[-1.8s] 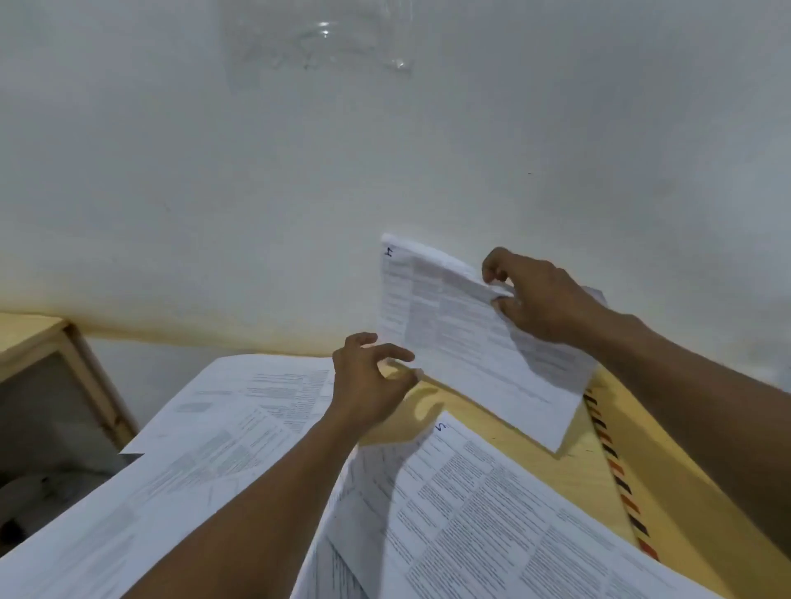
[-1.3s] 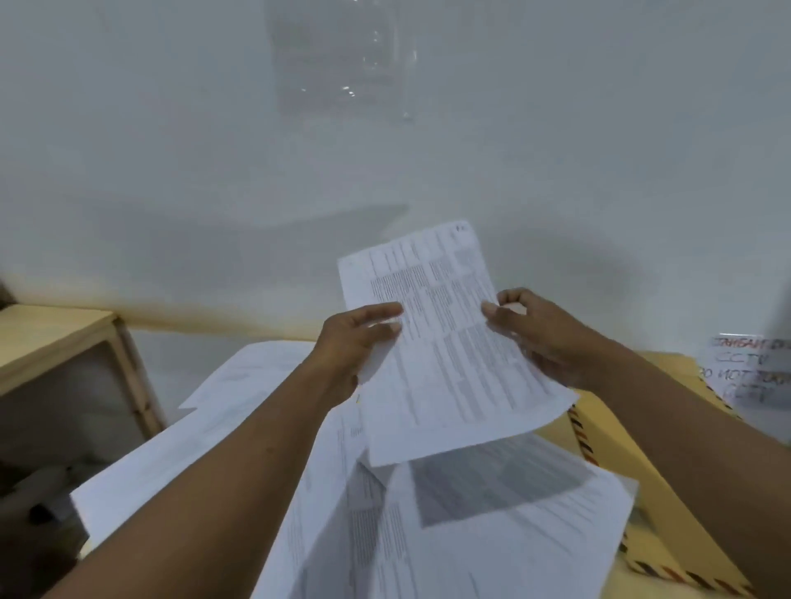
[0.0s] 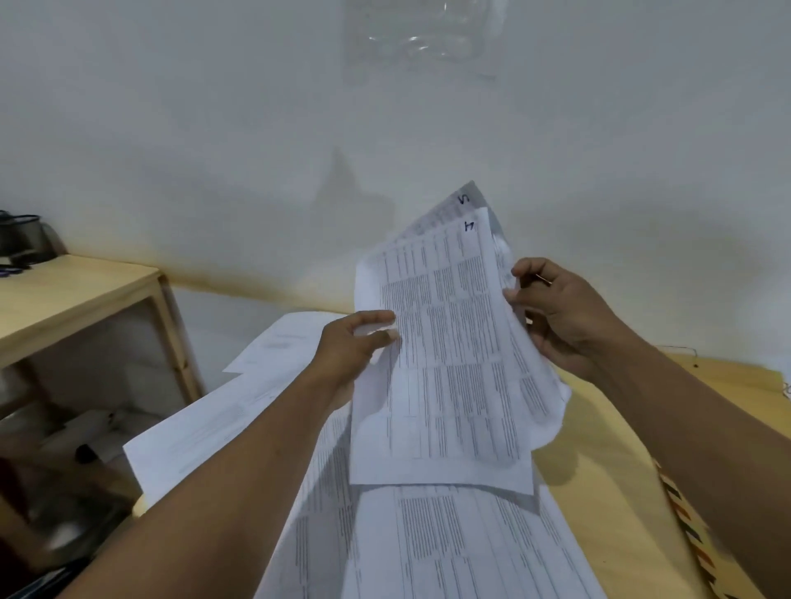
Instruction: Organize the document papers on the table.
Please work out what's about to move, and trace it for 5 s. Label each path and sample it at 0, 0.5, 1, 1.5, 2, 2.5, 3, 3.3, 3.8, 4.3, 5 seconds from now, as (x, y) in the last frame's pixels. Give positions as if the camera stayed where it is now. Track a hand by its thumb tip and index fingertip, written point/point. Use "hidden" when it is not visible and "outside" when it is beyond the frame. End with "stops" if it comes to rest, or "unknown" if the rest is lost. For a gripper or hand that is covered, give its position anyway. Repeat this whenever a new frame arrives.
printed paper sheets with top page marked 4: (439, 358) (371, 414) (382, 437) (401, 444) (443, 412) (341, 415) (293, 474) (300, 478) (336, 451) (302, 424) (267, 480)
printed paper sheet: (457, 550) (494, 549) (510, 541) (527, 527) hidden hidden hidden hidden hidden hidden hidden
printed paper sheet: (315, 519) (315, 519) (315, 519) (315, 519) (315, 519) (315, 519) outside outside (400, 537) hidden hidden
printed paper sheet: (204, 432) (204, 432) (204, 432) (204, 432) (204, 432) (204, 432) (204, 432) (204, 432) (204, 432) (290, 430) (399, 427)
left hand: (399, 330)/(397, 316) (337, 364)/(334, 348) (345, 376)/(346, 362) (361, 378)/(363, 362) (388, 371)/(389, 348) (285, 387)/(302, 366) (229, 444)/(252, 424) (241, 439)/(263, 421) (280, 407)/(291, 388) (246, 385)/(255, 368) (215, 416)/(234, 396)
right hand: (505, 297)/(513, 280) (476, 404)/(484, 391) (474, 415)/(482, 381) (491, 391)/(492, 369) (499, 330)/(500, 330) (431, 355)/(429, 346) (386, 435)/(395, 396) (395, 437)/(390, 403) (412, 356)/(405, 324) (369, 331)/(365, 323) (362, 418)/(402, 378)

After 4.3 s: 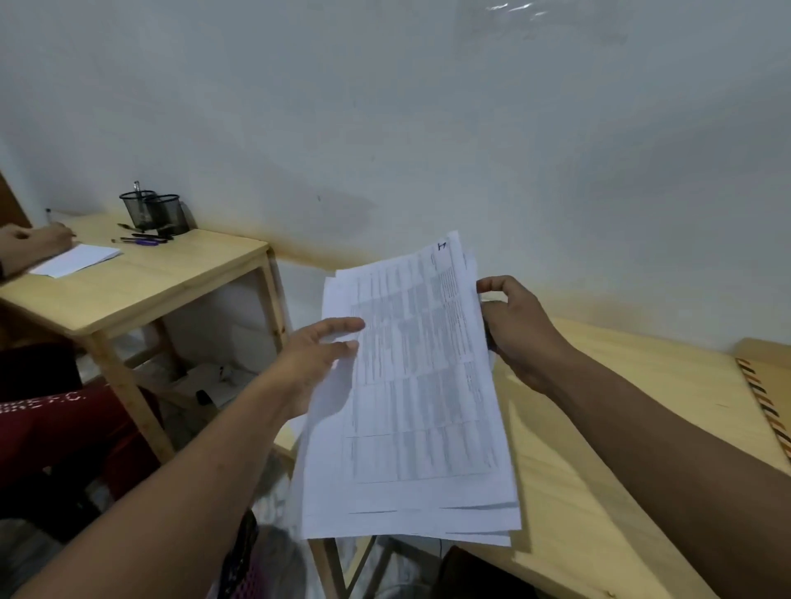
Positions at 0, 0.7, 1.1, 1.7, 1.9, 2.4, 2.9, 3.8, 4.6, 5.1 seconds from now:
printed paper sheets with top page marked 4: (408, 383) (372, 430) (412, 430) (430, 429) (436, 418) (377, 396) (415, 405) (438, 421) (492, 424) (528, 414)
printed paper sheet: (411, 390) (467, 408) (505, 379) (520, 426) hidden hidden hidden hidden hidden hidden
printed paper sheet: (449, 315) (449, 315) (449, 315) (449, 315) (449, 315) (449, 315) (504, 325) (539, 342) (601, 347) (687, 303)
left hand: (358, 343)/(367, 329) (331, 368)/(346, 353) (368, 363)/(385, 346) (384, 364)/(395, 351) (396, 357)/(403, 343) (336, 336)/(351, 323) (376, 344)/(392, 329) (395, 350)/(417, 340) (432, 363)/(438, 347) (463, 345)/(470, 329)
right hand: (476, 302)/(471, 294) (459, 386)/(497, 353) (498, 382)/(501, 353) (504, 356)/(515, 325) (513, 313)/(526, 297) (473, 357)/(468, 339) (496, 370)/(513, 343) (541, 364)/(551, 351) (560, 367)/(610, 350) (585, 362)/(579, 330)

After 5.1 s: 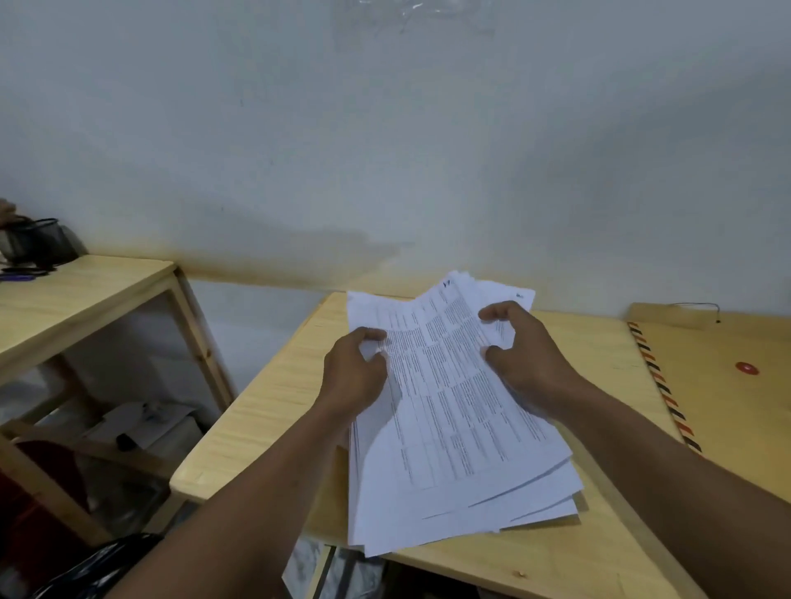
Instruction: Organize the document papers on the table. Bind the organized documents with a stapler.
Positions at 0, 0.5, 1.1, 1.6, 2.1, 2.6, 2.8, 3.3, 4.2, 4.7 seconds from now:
printed paper sheets with top page marked 4: (445, 408) (535, 277) (588, 292) (593, 278) (584, 289) (577, 295) (578, 311) (576, 396) (555, 424) (561, 421)
printed paper sheet: (507, 299) outside hidden hidden hidden hidden hidden hidden hidden hidden
left hand: (378, 348)/(385, 331) (480, 236)/(484, 200) (531, 285)/(520, 222) (530, 287)/(541, 259) (523, 299)/(533, 276) (520, 299)/(530, 272) (516, 293)/(531, 266) (512, 335)/(511, 316) (497, 339)/(492, 322) (490, 314)/(485, 297)
right hand: (490, 349)/(481, 319) (618, 248)/(593, 229) (650, 313)/(639, 306) (665, 321)/(641, 309) (650, 337)/(620, 335) (637, 345)/(619, 340) (646, 345)/(625, 336) (636, 347)/(619, 337) (530, 309)/(511, 305) (537, 304)/(510, 294)

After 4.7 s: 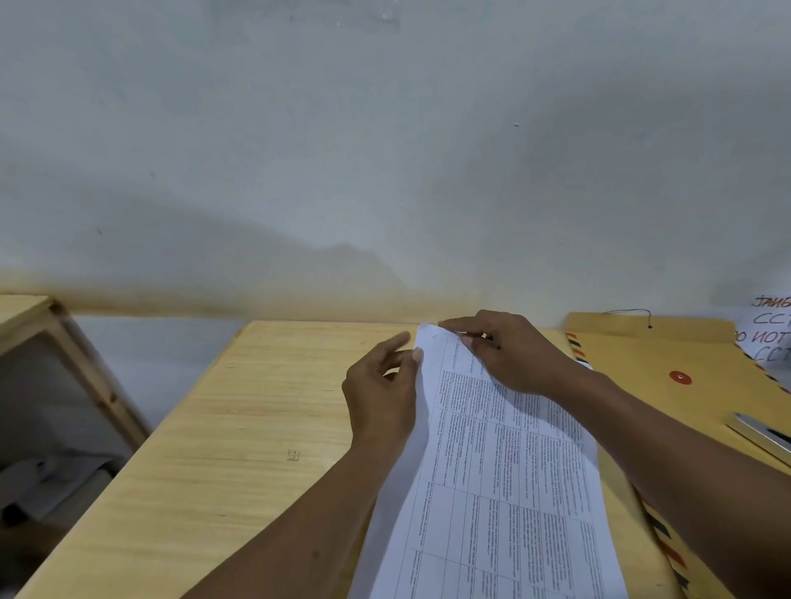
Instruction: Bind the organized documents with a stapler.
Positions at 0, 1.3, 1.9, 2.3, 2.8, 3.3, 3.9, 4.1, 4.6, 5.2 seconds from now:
printed paper sheets with top page marked 4: (501, 469) (511, 477) (505, 473) (498, 464) (510, 469) (610, 548) (650, 594) (644, 588) (613, 549) (602, 537)
silver and yellow stapler: (764, 438) (764, 438) (764, 438) (764, 438) (764, 438) (736, 442) (703, 447) (613, 321) (514, 273) (498, 294)
left hand: (418, 349)/(411, 330) (419, 354)/(422, 343) (419, 360)/(419, 354) (418, 361)/(418, 356) (424, 351)/(425, 338) (477, 325)/(483, 314) (491, 331)/(494, 316) (486, 329)/(489, 317) (465, 328)/(472, 322) (471, 327)/(475, 322)
right hand: (469, 332)/(440, 321) (461, 336)/(451, 339) (457, 344)/(447, 344) (453, 347)/(442, 349) (466, 340)/(458, 333) (639, 383)/(635, 372) (709, 430)/(728, 431) (644, 317)/(639, 314) (538, 258)/(530, 249) (509, 279)/(502, 275)

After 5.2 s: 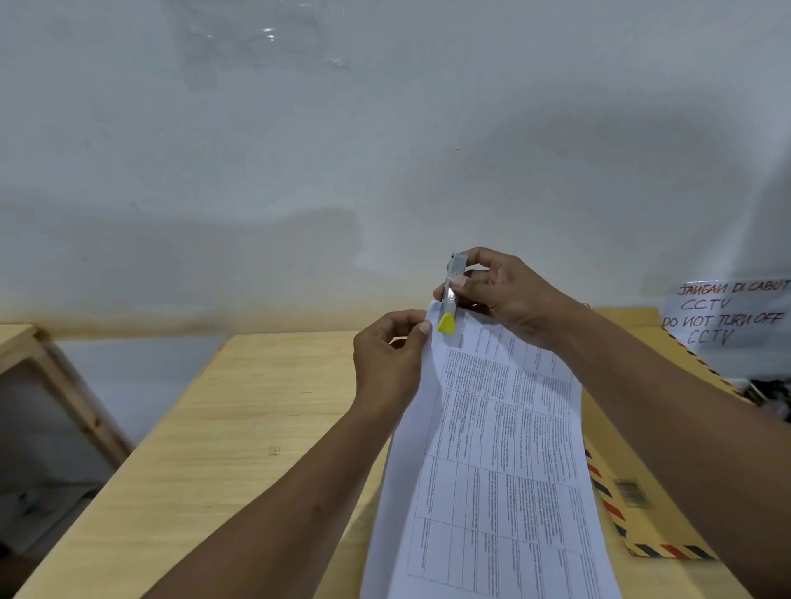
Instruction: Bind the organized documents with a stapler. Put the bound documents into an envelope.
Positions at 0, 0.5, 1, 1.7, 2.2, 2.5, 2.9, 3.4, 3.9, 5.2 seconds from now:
printed paper sheets with top page marked 4: (494, 455) (484, 447) (449, 476) (430, 469) (428, 481) (446, 471) (446, 471) (446, 471) (446, 471) (433, 489)
silver and yellow stapler: (451, 294) (445, 296) (481, 336) (458, 355) (469, 355) stops
brown envelope with striped border: (649, 438) (649, 438) (649, 438) (649, 438) (649, 438) (649, 438) (671, 436) (727, 448) (706, 444) (624, 446)
left hand: (424, 322)/(428, 317) (443, 325)/(446, 328) (381, 391)/(378, 388) (376, 384)/(366, 355) (373, 392)/(359, 360) (465, 379)/(458, 343) (580, 409)/(561, 376) (600, 424)/(599, 416) (593, 421)/(600, 407) (372, 412)/(370, 419)
right hand: (452, 279)/(449, 276) (446, 280)/(444, 277) (466, 316)/(463, 312) (451, 346)/(449, 332) (470, 402)/(472, 384) (552, 393)/(566, 371) (608, 427)/(617, 401) (648, 429)/(669, 425) (671, 441)/(655, 431) (483, 418)/(495, 418)

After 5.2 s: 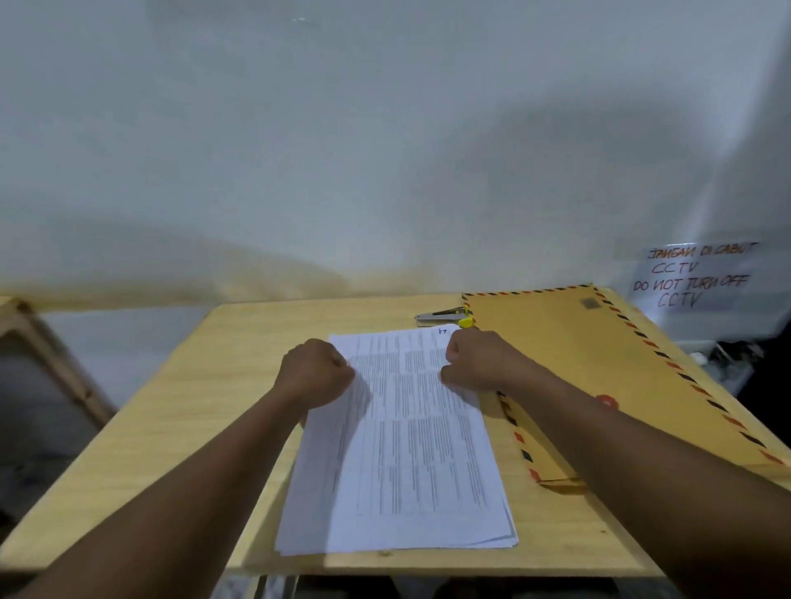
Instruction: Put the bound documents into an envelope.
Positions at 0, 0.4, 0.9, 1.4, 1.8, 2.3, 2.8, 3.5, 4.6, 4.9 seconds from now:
printed paper sheets with top page marked 4: (398, 426) (386, 431) (336, 356) (403, 230) (509, 191) (648, 353) (761, 420) outside outside outside
brown envelope with striped border: (606, 377) (606, 377) (606, 377) (606, 377) (606, 377) (606, 377) (606, 377) (587, 375) (597, 393) (600, 398)
left hand: (349, 370)/(347, 376) (337, 359)/(337, 351) (289, 312)/(303, 286) (377, 190)/(390, 160) (459, 177)/(466, 143) (515, 295)/(520, 274) (588, 489)/(589, 464) (569, 447)/(589, 416) unknown
right hand: (454, 373)/(464, 371) (429, 356)/(427, 344) (415, 312)/(410, 307) (478, 259)/(474, 272) (599, 250)/(566, 254) (718, 367)/(714, 324) outside outside unknown

